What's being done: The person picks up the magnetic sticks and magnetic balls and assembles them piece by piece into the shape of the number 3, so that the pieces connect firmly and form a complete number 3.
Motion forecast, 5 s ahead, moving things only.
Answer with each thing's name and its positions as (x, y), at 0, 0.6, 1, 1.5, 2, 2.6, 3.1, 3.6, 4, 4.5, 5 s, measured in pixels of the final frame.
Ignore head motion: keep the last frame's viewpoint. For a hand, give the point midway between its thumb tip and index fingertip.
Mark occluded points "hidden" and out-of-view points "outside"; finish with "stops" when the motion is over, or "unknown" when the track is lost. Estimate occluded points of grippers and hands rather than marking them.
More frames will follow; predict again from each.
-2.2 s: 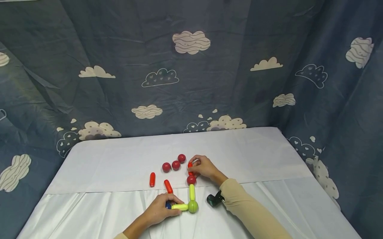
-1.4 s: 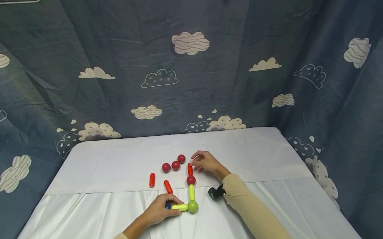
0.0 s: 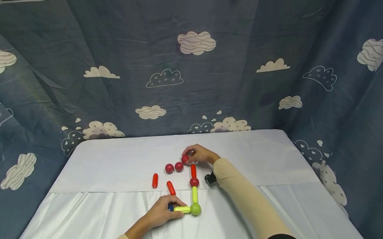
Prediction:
red magnetic ball: (186, 159) (191, 158) (195, 159) (194, 159) stops
red magnetic stick: (171, 188) (171, 188) (171, 188) (171, 188) (171, 188) (171, 188) (171, 188) (171, 188) (172, 189) (174, 173) (179, 155)
left hand: (191, 209) (191, 210) (191, 210) (191, 210) (191, 210) (191, 210) (191, 209) (178, 193) (178, 190) (181, 175) (186, 157)
right hand: (191, 159) (194, 156) (198, 156) (197, 158) stops

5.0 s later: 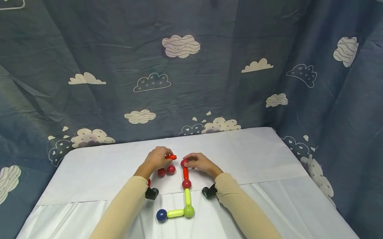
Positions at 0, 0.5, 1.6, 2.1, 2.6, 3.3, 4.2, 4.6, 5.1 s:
red magnetic stick: (171, 157) (174, 160) (176, 165) stops
left hand: (178, 159) (180, 162) (181, 166) (181, 167) (177, 164) (172, 169) (169, 172) (170, 168) (171, 168)

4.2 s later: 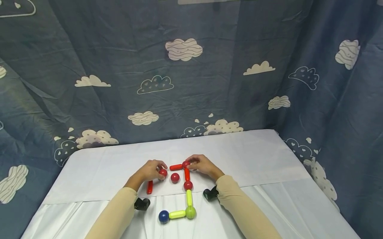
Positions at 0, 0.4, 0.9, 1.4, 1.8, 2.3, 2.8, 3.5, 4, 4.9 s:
left hand: (172, 173) (172, 169) (173, 169) (175, 168) (174, 167) (173, 168) (172, 168) (159, 176) (159, 181) (165, 186)

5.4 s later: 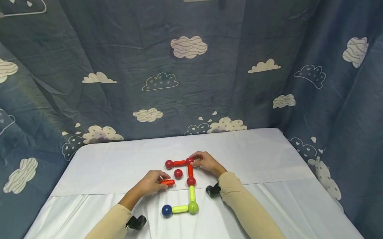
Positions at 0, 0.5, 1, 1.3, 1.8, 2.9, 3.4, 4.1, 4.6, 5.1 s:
red magnetic ball: (178, 174) (178, 174) (178, 174) (178, 174) (178, 174) (176, 174) (173, 174) (163, 180) (156, 183) (162, 184)
red magnetic stick: (168, 183) (172, 183) (177, 183) (179, 183) stops
left hand: (175, 184) (179, 184) (182, 185) (184, 185) (185, 185) (182, 177) (181, 178) (171, 180) (165, 183) (170, 184)

